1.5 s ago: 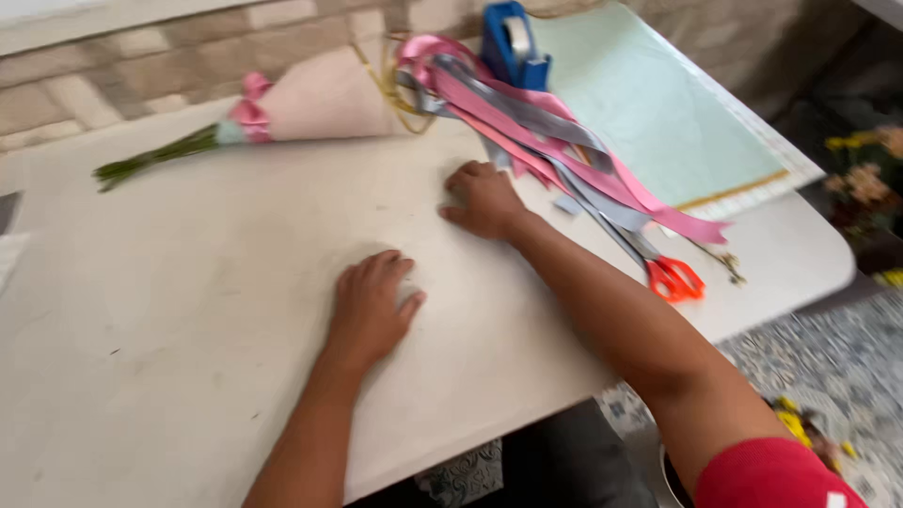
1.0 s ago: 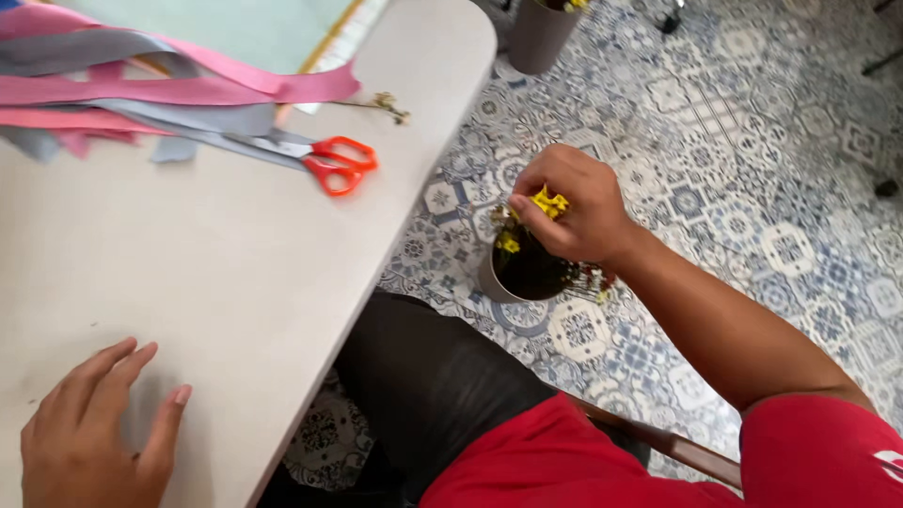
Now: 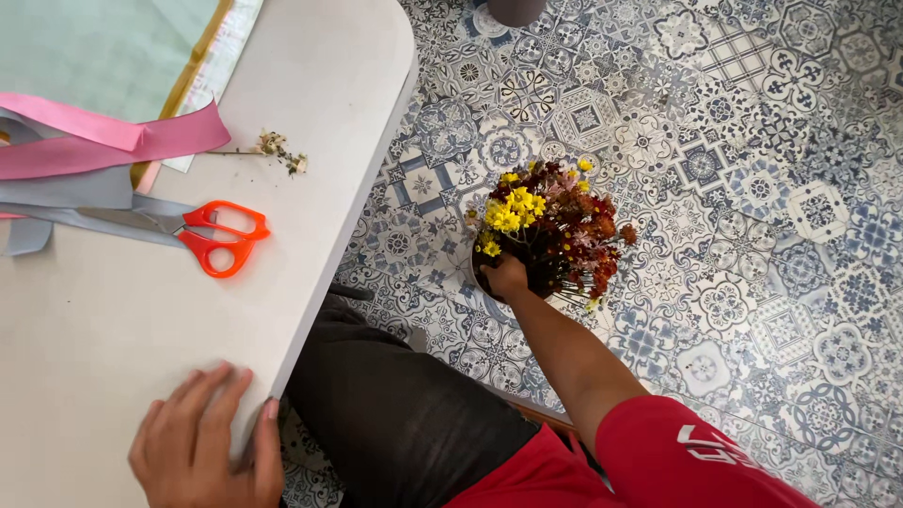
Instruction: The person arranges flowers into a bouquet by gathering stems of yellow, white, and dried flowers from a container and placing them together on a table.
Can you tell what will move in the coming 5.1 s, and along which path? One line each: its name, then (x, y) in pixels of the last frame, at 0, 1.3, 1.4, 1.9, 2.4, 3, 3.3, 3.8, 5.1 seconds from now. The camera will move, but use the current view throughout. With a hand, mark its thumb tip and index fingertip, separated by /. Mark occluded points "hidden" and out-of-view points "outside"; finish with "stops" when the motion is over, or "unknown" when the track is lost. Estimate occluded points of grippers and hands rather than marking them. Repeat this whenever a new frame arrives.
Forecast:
dark red flower sprig: hidden hidden hidden hidden hidden hidden hidden (524, 239) (496, 271)
yellow flower sprig: (514, 212) (523, 210) (529, 213) (548, 236) (558, 229) (568, 217) (534, 200) (543, 183) (502, 245)
left hand: (267, 397)/(245, 376) (475, 311)/(478, 307) (475, 311)/(478, 308) (475, 309)/(478, 307) (473, 310)/(478, 307) (473, 309)/(477, 306) (470, 311)/(475, 309) (472, 312)/(478, 309) (467, 315)/(471, 311)
right hand: (481, 264)/(500, 254) (503, 251)/(517, 249) (507, 250)/(515, 256) (515, 259)/(522, 267) (519, 257)/(520, 255) (525, 252)/(528, 267) (521, 255)/(516, 255) (527, 247)/(526, 250) (521, 281)/(515, 273)

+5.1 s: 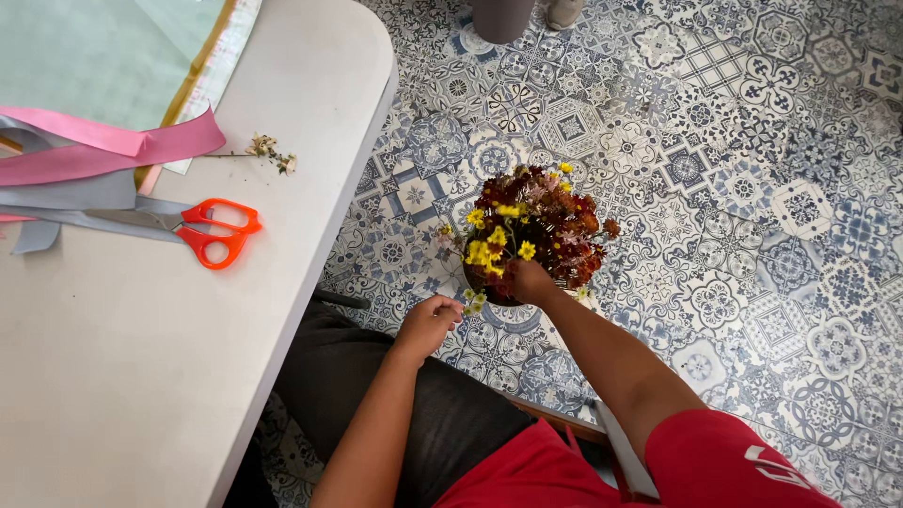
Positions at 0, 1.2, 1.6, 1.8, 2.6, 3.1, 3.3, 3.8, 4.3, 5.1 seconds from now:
dark red flower sprig: (487, 275) (487, 284) (490, 288) (491, 287) (492, 271) (301, 295) (136, 356) outside outside outside
yellow flower sprig: (491, 250) (491, 250) (508, 250) (527, 228) (463, 218) stops
left hand: (455, 313)/(460, 311) (495, 277)/(477, 274) (480, 279)/(476, 286) (479, 276)/(479, 285) (478, 239)/(485, 227) (167, 387)/(168, 359) outside outside outside outside
right hand: (511, 284)/(505, 277) (512, 278)/(500, 261) (522, 263)/(515, 259) (536, 252)/(531, 245) (513, 290)/(504, 271) (436, 278)/(427, 268) (301, 351)/(299, 341) outside outside (244, 362)/(268, 356)

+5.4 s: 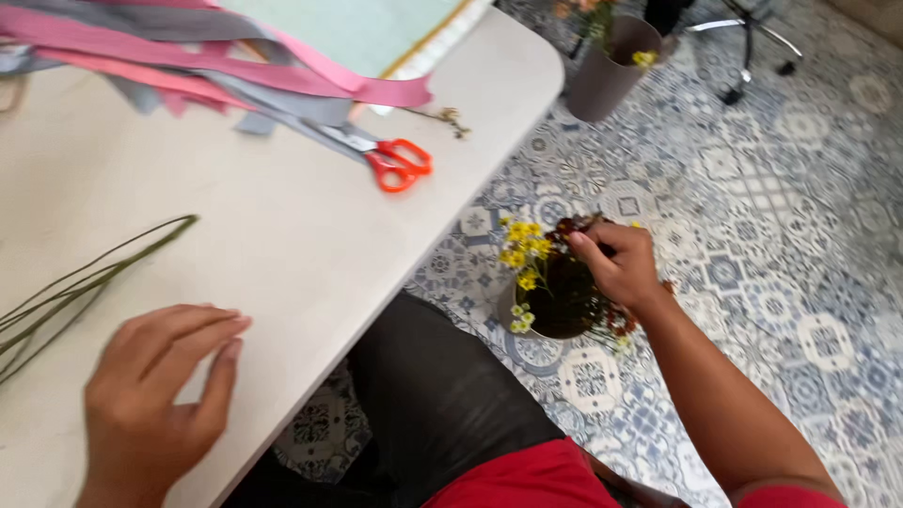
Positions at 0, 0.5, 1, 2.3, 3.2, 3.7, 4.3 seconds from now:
yellow flower sprig: (523, 244) (523, 244) (516, 254) (84, 218) outside outside outside
left hand: (239, 328)/(251, 317) (509, 286)/(519, 280) (503, 303)/(509, 303) (266, 257)/(249, 232) outside outside (24, 345)/outside
right hand: (575, 235)/(602, 263) (541, 292)/(548, 277) (541, 276)/(540, 276) (250, 236)/(239, 231) (88, 270)/(91, 289) (58, 232)/(50, 244) (81, 272)/(51, 261)

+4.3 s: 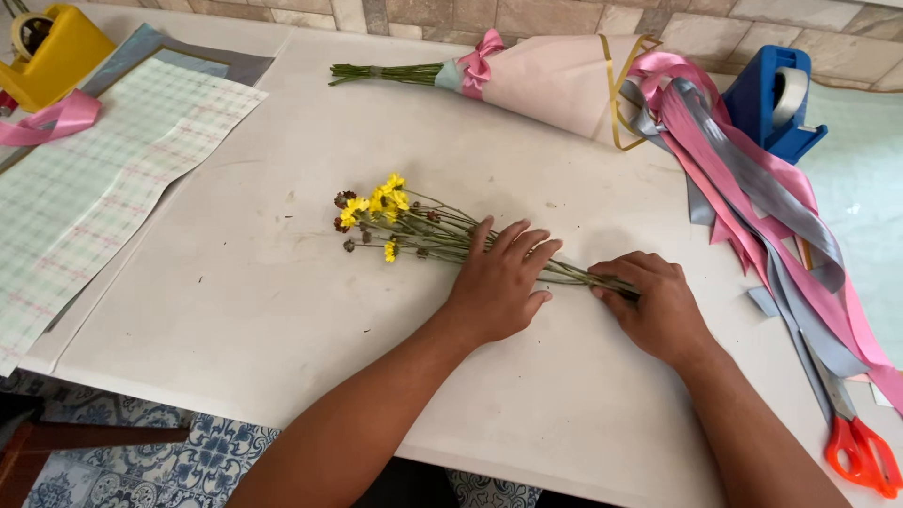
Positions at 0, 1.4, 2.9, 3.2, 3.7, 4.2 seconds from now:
yellow flower sprig: (473, 240) (445, 223) stops
left hand: (546, 294)/(556, 244) outside outside outside outside outside
right hand: (599, 289)/(594, 268) outside outside outside outside outside

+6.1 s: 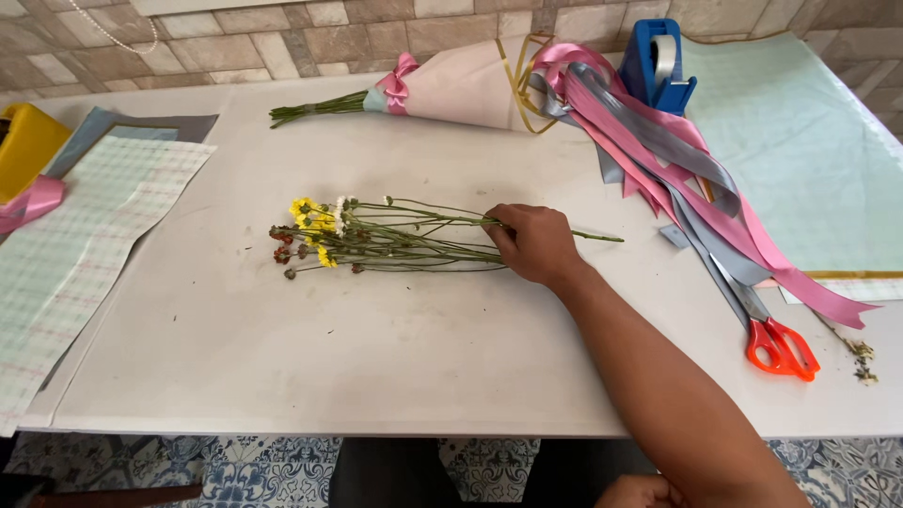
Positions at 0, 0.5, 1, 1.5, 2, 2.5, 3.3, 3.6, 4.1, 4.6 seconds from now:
white flower sprig: (466, 219) (448, 228) (444, 215) (420, 226) (418, 183) (452, 136) (423, 203) stops
right hand: (494, 225)/(488, 221) (487, 239)/(470, 231) (497, 223)/(486, 212) (502, 234)/(493, 228) (513, 211)/(505, 216) (532, 193)/(521, 204) (697, 315)/(697, 313) outside outside outside

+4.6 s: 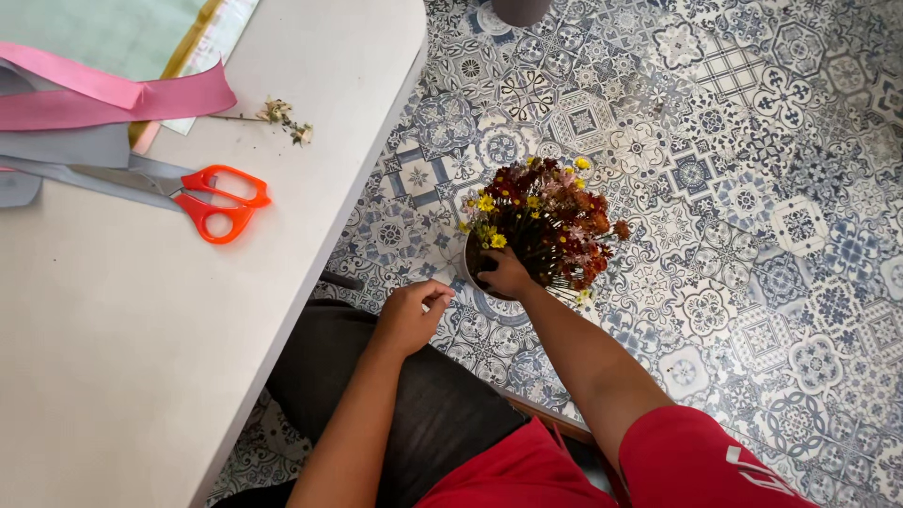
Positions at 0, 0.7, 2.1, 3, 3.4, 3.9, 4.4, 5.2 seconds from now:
yellow flower sprig: (491, 223) (491, 223) (528, 215) outside outside outside outside outside
pale pink flower sprig: hidden hidden (520, 191) hidden hidden outside outside outside
left hand: (446, 297)/(451, 294) (446, 297)/(452, 287) (442, 300)/(448, 289) (138, 493)/(146, 446) outside outside outside outside
right hand: (478, 273)/(483, 253) (468, 276)/(472, 247) (522, 233)/(515, 227) unknown

